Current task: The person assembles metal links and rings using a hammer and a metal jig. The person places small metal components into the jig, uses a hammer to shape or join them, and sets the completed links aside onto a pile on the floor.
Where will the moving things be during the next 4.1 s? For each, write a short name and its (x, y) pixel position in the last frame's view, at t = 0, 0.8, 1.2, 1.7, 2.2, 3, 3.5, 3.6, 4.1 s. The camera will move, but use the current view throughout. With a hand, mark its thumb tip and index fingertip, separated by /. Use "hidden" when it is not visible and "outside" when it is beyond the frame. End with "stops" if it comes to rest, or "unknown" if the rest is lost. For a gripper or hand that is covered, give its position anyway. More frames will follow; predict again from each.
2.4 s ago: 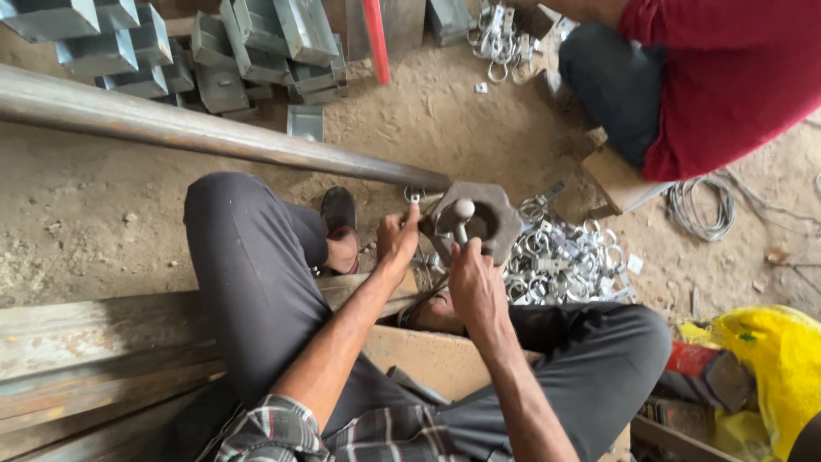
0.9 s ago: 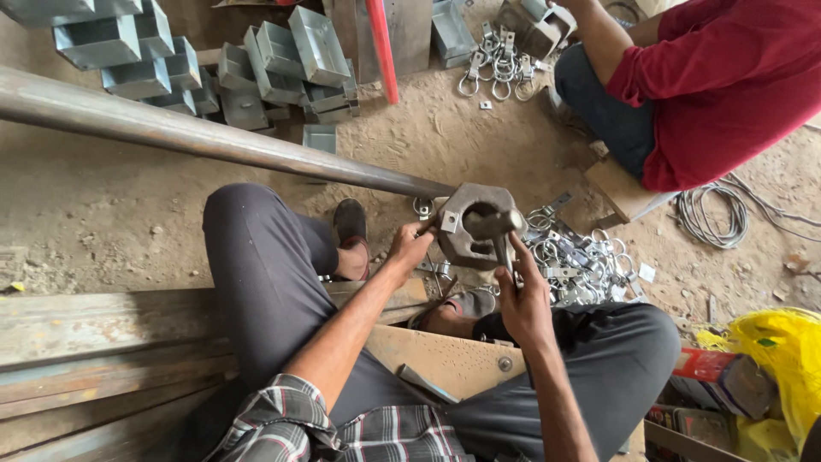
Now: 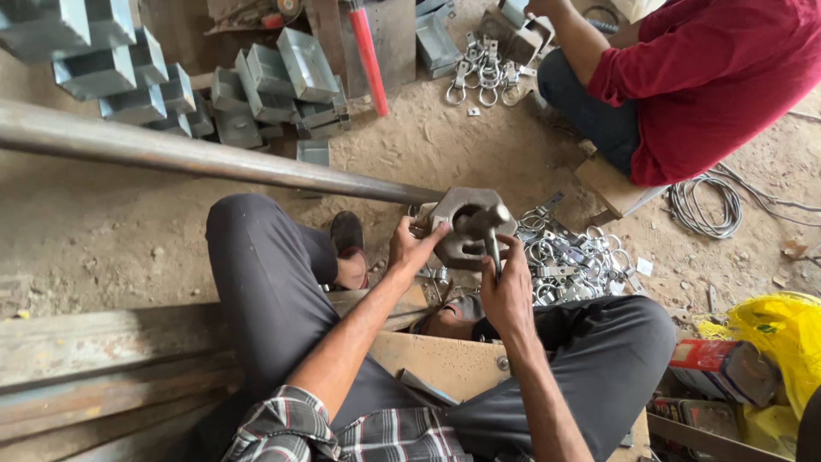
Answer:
steel-handled hammer: (494, 250) (482, 262) (465, 259) (464, 268) (474, 280) (474, 280) (468, 274) (467, 276) (520, 325)
hexagonal metal jig: (471, 227) (471, 227) (471, 227) (471, 227) (471, 227) (464, 242) (464, 233) (464, 234) (494, 266)
small square plate with hole: (440, 225) hidden hidden (502, 111) stops
left hand: (441, 228)/(423, 226) (412, 159)/(413, 154) (444, 142)/(447, 133) (471, 88)/(469, 96) (471, 242)/(464, 196) (440, 207)/(440, 217) (448, 204)/(440, 215) (447, 206)/(435, 214) (470, 236)/(467, 238)
right hand: (489, 261)/(500, 237) (486, 259)/(522, 217) (476, 256)/(520, 220) (475, 262)/(516, 229) (523, 259)/(528, 238) (627, 405)/(629, 380) (495, 245)/(510, 241) (488, 251)/(511, 245) (506, 265)/(497, 268)

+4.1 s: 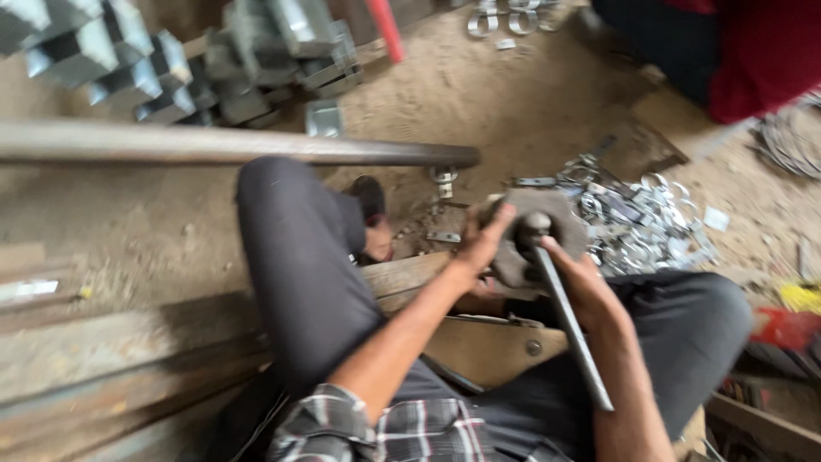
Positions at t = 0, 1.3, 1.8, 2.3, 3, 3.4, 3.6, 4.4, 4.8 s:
steel-handled hammer: (562, 302) (493, 266) (502, 268) (537, 270) (553, 264) stops
hexagonal metal jig: (535, 237) (491, 213) (498, 213) (532, 219) (521, 203) (526, 203) (526, 204) (515, 205) (515, 205)
small metal link piece: hidden hidden hidden hidden hidden outside outside (720, 443) (579, 278)
left hand: (508, 207)/(504, 207) (453, 186)/(454, 188) (463, 182)/(462, 187) (501, 187)/(496, 189) (494, 170)/(491, 174) (498, 170)/(493, 174) (499, 171)/(494, 176) (487, 174)/(451, 159) (542, 279)/(553, 244)
right hand: (547, 239)/(538, 240) (504, 215)/(533, 210) (522, 220)/(547, 209) (556, 221)/(566, 226) outside outside outside (708, 452)/(710, 442) (583, 298)/(585, 285)

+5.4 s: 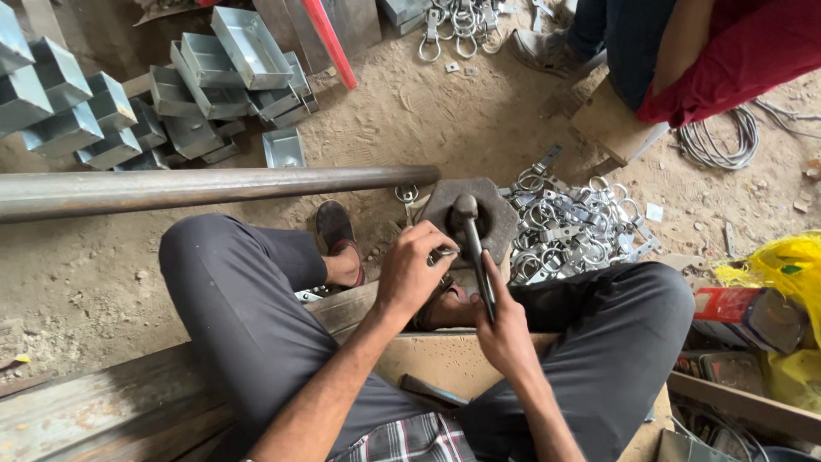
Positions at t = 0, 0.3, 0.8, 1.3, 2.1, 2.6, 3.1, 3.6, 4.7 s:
steel-handled hammer: (476, 254) (508, 243) (506, 234) (514, 238) (522, 241) (520, 241) (522, 243) (522, 246) (617, 316)
steel chisel: (432, 391) (432, 391) (432, 391) (447, 339) (479, 226) (501, 229) (507, 234) (501, 239) (499, 250)
small metal link piece: (443, 253) (472, 253) (475, 256) stops
left hand: (455, 256)/(452, 248) (469, 259)/(471, 249) (479, 273)/(473, 259) (456, 387)/(457, 387) (488, 246)/(486, 207) (504, 248)/(495, 213) (507, 255)/(502, 218) (505, 260)/(500, 231) (506, 263)/(504, 237)
right hand: (476, 300)/(489, 250) (508, 286)/(520, 244) (513, 273)/(519, 234) (517, 276)/(524, 237) (524, 275)/(529, 239) (522, 276)/(529, 240) (522, 275)/(530, 240) (522, 279)/(533, 241) (586, 376)/(623, 331)

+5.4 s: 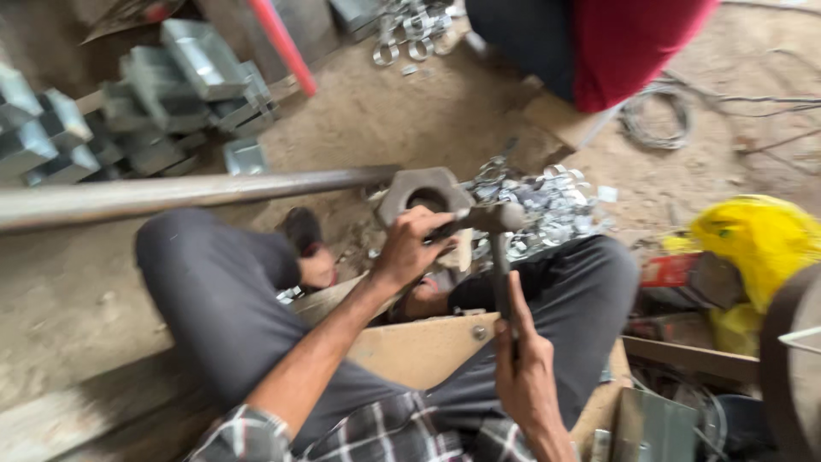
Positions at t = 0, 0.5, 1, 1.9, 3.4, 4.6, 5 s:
steel-handled hammer: (500, 266) (493, 271) (490, 272) (473, 270) (474, 269) stops
steel chisel: (446, 228) (431, 219) (424, 207) (422, 207) (419, 206) stops
left hand: (457, 240)/(455, 216) (446, 234)/(444, 217) (437, 220)/(437, 203) (433, 219)/(431, 205) (430, 217)/(428, 200) (430, 208)/(424, 193) (436, 208)/(429, 189)
right hand: (505, 323)/(521, 274) (486, 311)/(496, 275) (482, 311)/(497, 275) (467, 314)/(485, 272) (468, 313)/(486, 271) (467, 314)/(489, 269) (470, 310)/(492, 266)

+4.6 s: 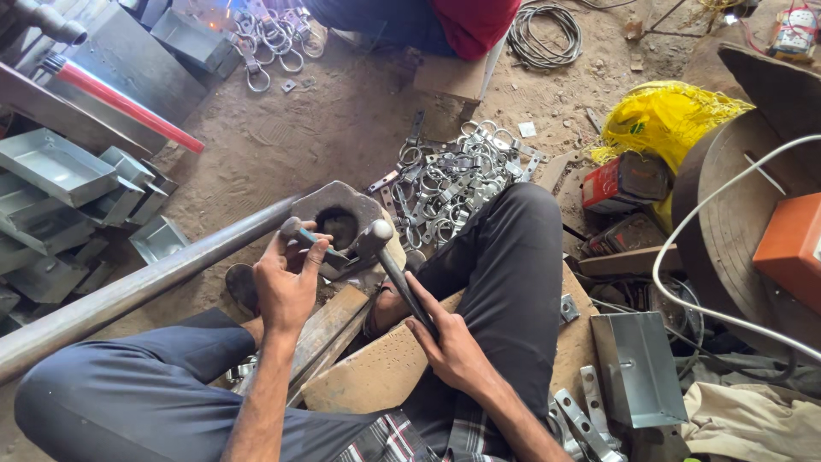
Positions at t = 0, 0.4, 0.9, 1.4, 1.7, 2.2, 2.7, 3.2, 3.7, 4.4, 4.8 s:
steel-handled hammer: (399, 280) (400, 274) (410, 267) (405, 270) (405, 270) (404, 269) (435, 255) (442, 256) stops
steel chisel: (312, 241) (313, 237) (325, 231) (330, 234) (329, 234) (336, 238) (327, 223) (338, 240) (323, 223) (364, 212) (367, 221)
left hand: (325, 240)/(315, 227) (330, 238)/(317, 222) (337, 233)/(329, 223) (344, 238)/(335, 224) (345, 238)/(336, 226) (351, 243)/(345, 230) (340, 229)/(335, 216) (359, 253)/(345, 234) (333, 227)/(335, 221) (381, 220)/(373, 202) (383, 228)/(375, 211)
right hand: (406, 322)/(409, 270) (407, 317)/(410, 265) (420, 312)/(422, 263) (415, 313)/(418, 265) (415, 312)/(418, 264) (414, 311)/(416, 263) (438, 298)/(447, 253) (440, 296)/(449, 250) (445, 294)/(454, 251) stops

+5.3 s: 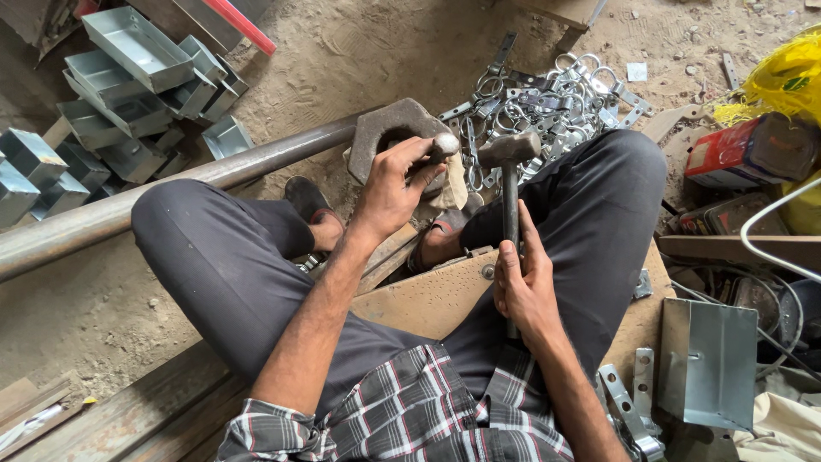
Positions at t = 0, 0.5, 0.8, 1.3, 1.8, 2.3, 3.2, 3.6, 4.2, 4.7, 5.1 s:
steel-handled hammer: (509, 205) (509, 206) (507, 206) (508, 204) (499, 194) (511, 194) (468, 195) (466, 197) (511, 195) (514, 186) (514, 184)
steel chisel: (431, 155) (440, 158) (430, 150) (435, 165) (428, 170) (430, 171) (413, 170) (412, 169) (400, 149) (408, 148) (407, 153)
left hand: (446, 168)/(442, 147) (446, 172)/(446, 146) (442, 163)/(441, 137) (442, 179)/(444, 151) (440, 182)/(440, 155) (434, 182)/(435, 153) (423, 178)/(425, 158) (426, 176)/(427, 157) (408, 155)/(413, 139) (414, 160)/(408, 139) (414, 164)/(409, 141)
right hand: (501, 243)/(521, 203) (502, 245)/(519, 203) (500, 246)/(519, 203) (501, 254)/(524, 205) (505, 247)/(525, 191) (519, 251)/(536, 195) (488, 248)/(494, 191) (481, 249)/(490, 191) (511, 240)/(529, 191) (512, 235)/(531, 186) (513, 233)/(530, 184)

